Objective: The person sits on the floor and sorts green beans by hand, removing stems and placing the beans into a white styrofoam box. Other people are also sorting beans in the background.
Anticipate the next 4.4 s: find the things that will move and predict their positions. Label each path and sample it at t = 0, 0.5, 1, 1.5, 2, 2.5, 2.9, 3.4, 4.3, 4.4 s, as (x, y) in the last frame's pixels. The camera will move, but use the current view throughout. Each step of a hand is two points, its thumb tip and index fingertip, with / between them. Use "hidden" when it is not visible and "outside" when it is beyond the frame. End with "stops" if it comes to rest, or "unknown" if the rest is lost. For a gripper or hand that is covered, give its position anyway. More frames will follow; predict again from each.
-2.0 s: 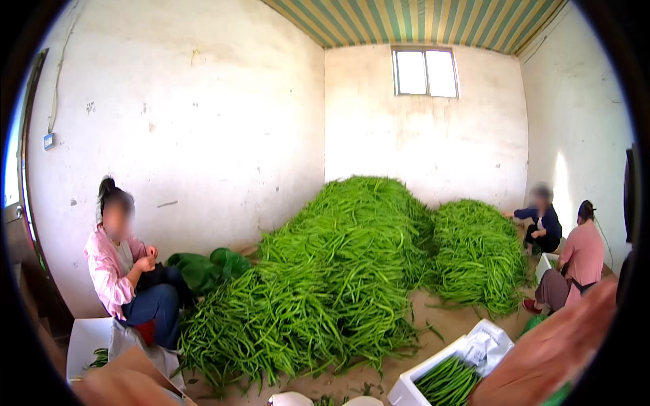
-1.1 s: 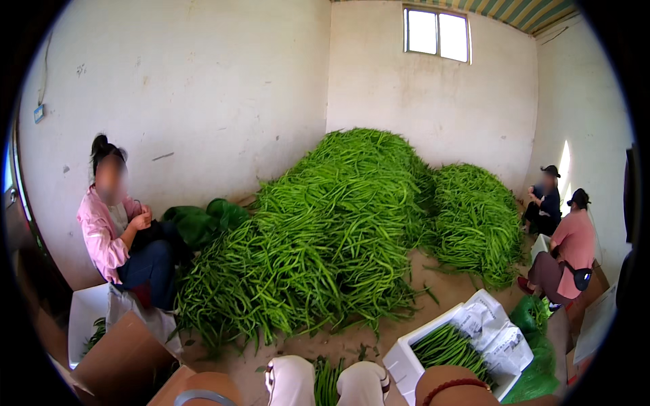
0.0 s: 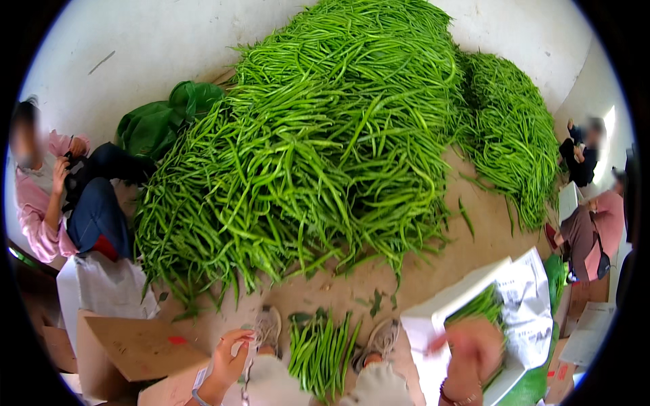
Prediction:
small handful of green beans: hidden (362, 253) (352, 269) (307, 298) (298, 310) (304, 302) (316, 293) (305, 290) (311, 284) (329, 270)
left hand: (245, 345)/(248, 334) (324, 303)/(337, 292) (352, 295)/(362, 289) (286, 262)/(291, 262) (304, 287)/(307, 283) (311, 286)/(312, 282) (309, 285)/(314, 282) (291, 275)/(294, 269) (309, 254)/(317, 256) (310, 246)/(318, 248)
right hand: (441, 333)/(435, 320) (365, 269)/(365, 277) (364, 322)/(356, 320) (358, 289)/(363, 281) (357, 289)/(363, 287) (375, 281)/(382, 270) (325, 299)/(327, 288) (318, 304)/(316, 308) (350, 299)/(346, 293) (370, 292)/(363, 285)

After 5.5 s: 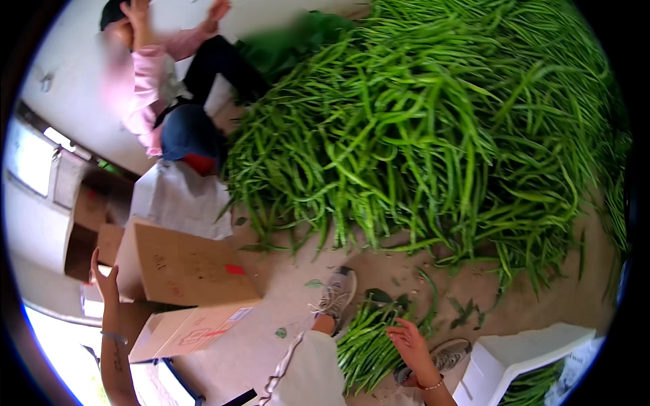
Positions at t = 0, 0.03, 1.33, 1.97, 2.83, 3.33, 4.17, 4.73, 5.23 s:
bunch of long green beans: hidden hidden (370, 279) (376, 293) (284, 256) (90, 253) (267, 276) (359, 266) (375, 281)
left hand: (133, 261)/(117, 244) (147, 261)/(127, 238) (383, 248)/(397, 249) (390, 270)/(403, 276) (279, 235)/(284, 226) (83, 249)/(79, 242) (274, 274)/(286, 254) (353, 273)/(383, 262) (378, 292)/(415, 280)
right hand: (399, 337)/(401, 323) (406, 332)/(409, 319) (425, 284)/(420, 285) (395, 305)/(382, 298) (417, 266)/(428, 251) (438, 266)/(432, 265) (432, 277)/(423, 277) (445, 231)/(448, 233) (429, 303)/(413, 303)

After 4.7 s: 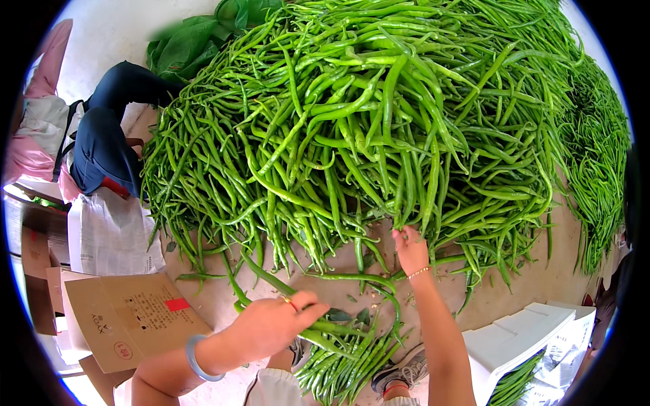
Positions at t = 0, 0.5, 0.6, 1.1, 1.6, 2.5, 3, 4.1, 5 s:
bunch of long green beans: (300, 317) (323, 329) (325, 332) (57, 335) (294, 363) (317, 311) (330, 321) (264, 326) (250, 329)
handful of curved green beans: hidden hidden hidden hidden hidden hidden hidden (383, 293) (371, 271)
left hand: (294, 324)/(328, 307) (330, 339)/(372, 322) (328, 342)/(371, 325) (56, 329)/(53, 318) (281, 361)/(310, 341) (334, 320)/(337, 292) (329, 321)/(349, 301) (287, 321)/(283, 309) (267, 322)/(261, 312)
right hand: (396, 232)/(400, 232) (392, 330)/(373, 330) (405, 312)/(382, 315) (371, 342)/(362, 341) (340, 364)/(327, 356) (407, 307)/(401, 306) (385, 333)/(394, 312) (385, 308)/(397, 296) (367, 269)/(366, 272)

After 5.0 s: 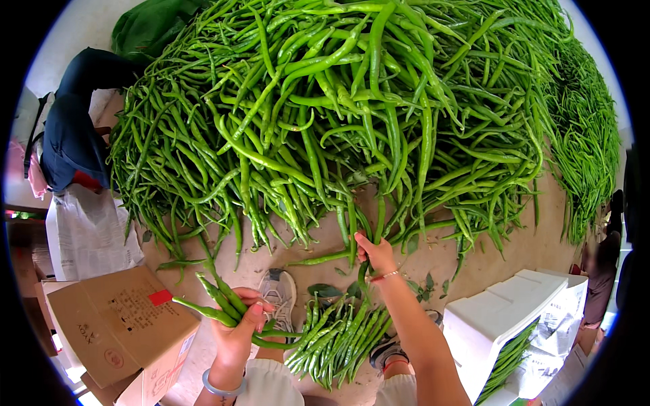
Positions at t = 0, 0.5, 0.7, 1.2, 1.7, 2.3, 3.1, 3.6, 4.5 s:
bunch of long green beans: (239, 315) (240, 311) (236, 297) (164, 354) outside outside hidden hidden hidden
handful of curved green beans: (363, 239) (384, 270) (387, 280) hidden hidden hidden hidden hidden hidden
left hand: (257, 305)/(249, 293) (260, 297)/(253, 284) (256, 286)/(252, 275) (156, 348)/(157, 334) outside outside unknown
right hand: (358, 237)/(357, 240) (375, 288)/(363, 278) (381, 301)/(375, 287) unknown

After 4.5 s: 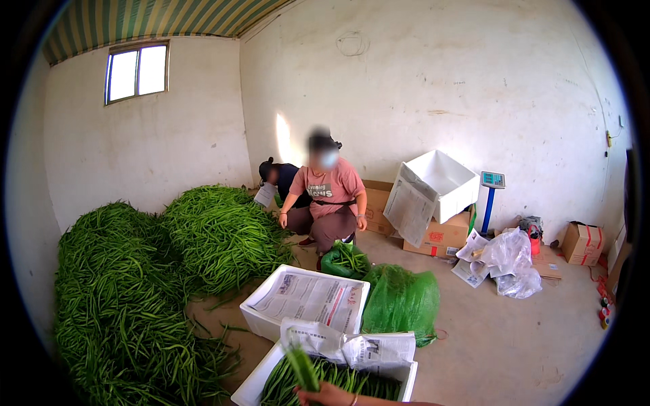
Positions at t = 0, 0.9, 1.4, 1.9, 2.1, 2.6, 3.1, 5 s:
bunch of long green beans: (305, 374) (368, 402) hidden hidden hidden hidden hidden hidden
left hand: outside outside outside outside/(236, 403) outside/(238, 404) outside outside outside
right hand: (312, 373)/(309, 369) (367, 396)/(368, 396) outside outside/(421, 404) outside/(421, 400) (420, 385)/(429, 367) (421, 376)/(431, 369) outside

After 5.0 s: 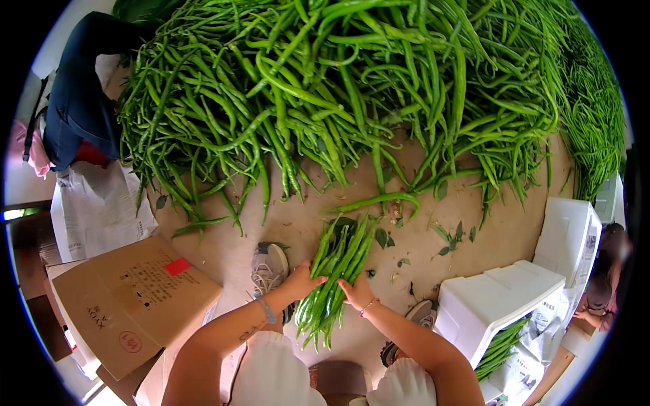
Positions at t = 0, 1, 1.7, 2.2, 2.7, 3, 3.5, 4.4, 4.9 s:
hooked green bean: (380, 199) (380, 199) (380, 199) (380, 199) (380, 199) (380, 199) (369, 201) (53, 338) hidden
single long green bean: hidden hidden hidden hidden hidden hidden hidden (409, 157) (390, 216)
left hand: (324, 282)/(312, 270) (247, 359)/(248, 353) (336, 229)/(335, 224) (343, 231)/(337, 227) (368, 313)/(357, 305) (316, 403)/(305, 394) (303, 267)/(310, 258) (60, 340)/(65, 338) (261, 303)/(248, 249)

